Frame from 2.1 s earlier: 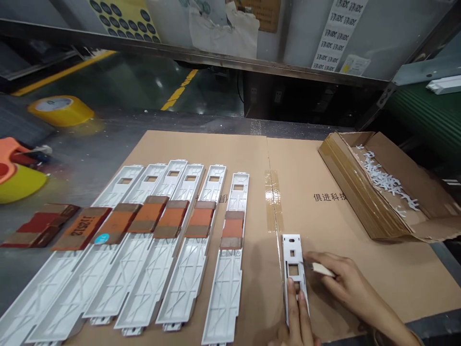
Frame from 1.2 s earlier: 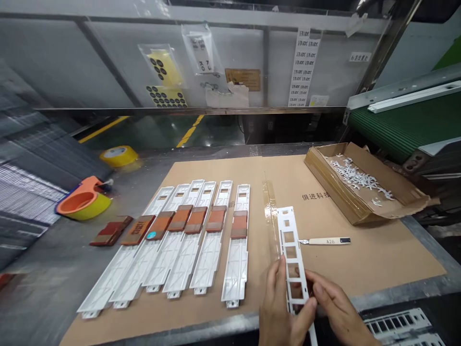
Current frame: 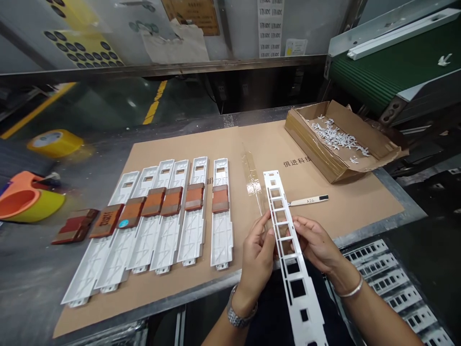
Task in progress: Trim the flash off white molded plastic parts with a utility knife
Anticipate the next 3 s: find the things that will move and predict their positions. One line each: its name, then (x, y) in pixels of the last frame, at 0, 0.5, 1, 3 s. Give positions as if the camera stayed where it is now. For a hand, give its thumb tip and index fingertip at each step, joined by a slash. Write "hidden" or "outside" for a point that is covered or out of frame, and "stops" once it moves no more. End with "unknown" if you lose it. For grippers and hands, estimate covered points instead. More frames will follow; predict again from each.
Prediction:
white plastic strip with many square cutouts: (289, 252) (270, 242) (267, 238) (252, 235)
left hand: (275, 227)/(269, 211) (263, 221)/(251, 206) (254, 217)/(241, 203) (241, 211)/(227, 200)
right hand: (291, 222)/(284, 226) (292, 240)/(285, 246) (297, 279)/(284, 277) (290, 275)/(275, 272)

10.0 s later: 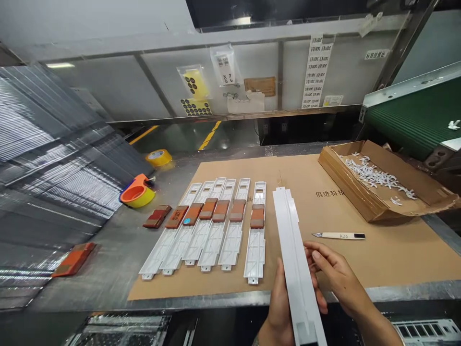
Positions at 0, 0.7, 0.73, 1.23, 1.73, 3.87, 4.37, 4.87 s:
long white plastic cover with one square hole: (297, 269) (279, 258) (278, 256) (275, 251) (276, 251) (248, 234) (243, 246) (254, 249)
left hand: (282, 255)/(314, 252) (265, 236)/(285, 229) (264, 235)/(284, 228) (262, 238)/(283, 227) (261, 234)/(282, 225) (236, 242)/(257, 229) (231, 249)/(255, 228) (248, 240)/(261, 229)
right hand: (312, 249)/(301, 244) (319, 287)/(306, 284) (318, 289)/(305, 287) (297, 309)/(286, 278) (311, 307)/(300, 293) unknown

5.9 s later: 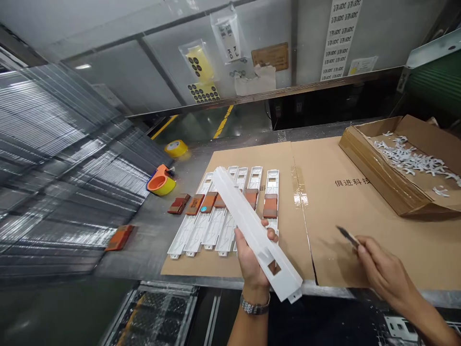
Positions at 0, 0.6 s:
cream-handled utility knife: (358, 246) (309, 298)
left hand: (239, 228)/(264, 225) (232, 230)/(247, 231)
right hand: (358, 249)/(350, 243) (311, 310)/(308, 314)

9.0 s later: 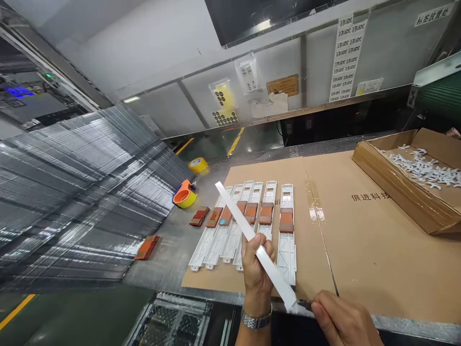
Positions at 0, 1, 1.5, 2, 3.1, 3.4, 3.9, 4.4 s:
cream-handled utility knife: hidden (311, 312) (338, 295) (341, 285) (327, 280) (327, 280) (340, 274) (370, 293)
long white plastic cover with one square hole: (254, 244) (257, 242) (260, 245) (255, 238) (242, 240) (241, 241) (242, 242) (286, 246)
left hand: (262, 235)/(255, 243) (268, 233)/(257, 235) (258, 233)/(254, 223) (270, 238)/(240, 226) (270, 239)/(231, 228) (270, 241)/(234, 227) (267, 242)/(232, 229) (292, 255)/(271, 226)

